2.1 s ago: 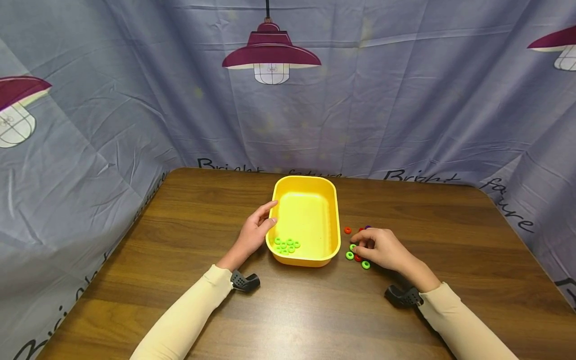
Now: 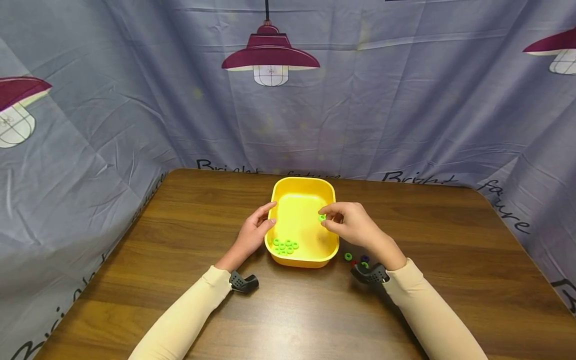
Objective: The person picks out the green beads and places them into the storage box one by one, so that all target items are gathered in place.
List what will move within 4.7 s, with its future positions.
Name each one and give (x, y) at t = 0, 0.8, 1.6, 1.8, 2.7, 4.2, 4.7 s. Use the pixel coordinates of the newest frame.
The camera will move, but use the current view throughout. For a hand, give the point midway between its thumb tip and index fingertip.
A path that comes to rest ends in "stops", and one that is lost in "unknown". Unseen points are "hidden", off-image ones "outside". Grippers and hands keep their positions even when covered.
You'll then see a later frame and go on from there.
green ring bead: (322, 217) (294, 231) (295, 238) stops
right hand: (328, 221) (300, 234) (302, 239) (302, 239) (304, 241) (361, 241) (372, 266)

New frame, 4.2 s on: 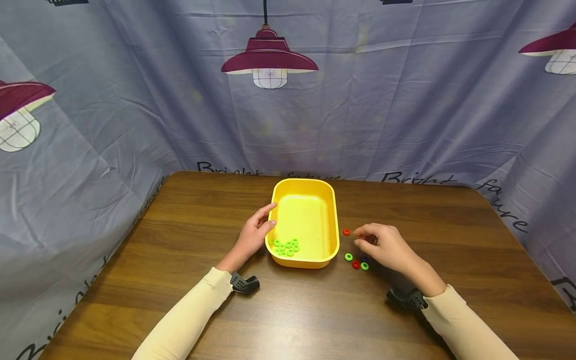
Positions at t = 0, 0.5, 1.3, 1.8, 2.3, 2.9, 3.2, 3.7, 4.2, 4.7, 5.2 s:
green ring bead: (364, 266) (364, 266) (364, 265) (365, 255) (349, 235) (315, 225) (305, 228) (301, 234) (302, 238) stops
right hand: (361, 241) (371, 266) (369, 271) (371, 259) (354, 239) (319, 228) (310, 231) (306, 237) (308, 241) (312, 244) (313, 245)

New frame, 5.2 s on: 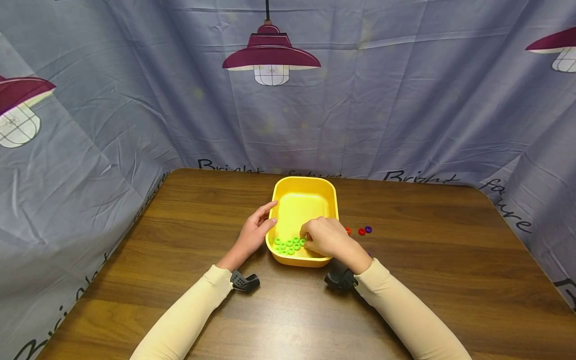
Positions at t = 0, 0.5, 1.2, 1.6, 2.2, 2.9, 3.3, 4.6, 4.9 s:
green ring bead: (349, 256) (349, 256) (349, 256) (349, 256) (349, 256) (349, 256) (349, 256) (352, 240) (347, 224)
right hand: (314, 244) (317, 242) (323, 220) (351, 224) (361, 245) (358, 256) (356, 257) (358, 243) (353, 227)

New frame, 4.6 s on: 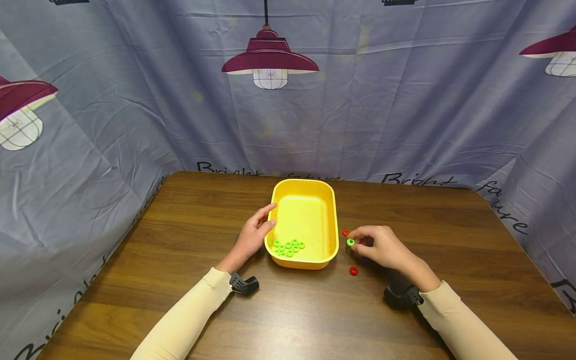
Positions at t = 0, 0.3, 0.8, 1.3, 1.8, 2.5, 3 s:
green ring bead: (350, 242) (345, 226) (324, 217) (302, 223) (297, 231) (300, 236) (300, 238)
right hand: (356, 245) (352, 228) (330, 220) (308, 225) (302, 234) (307, 237) (311, 239)

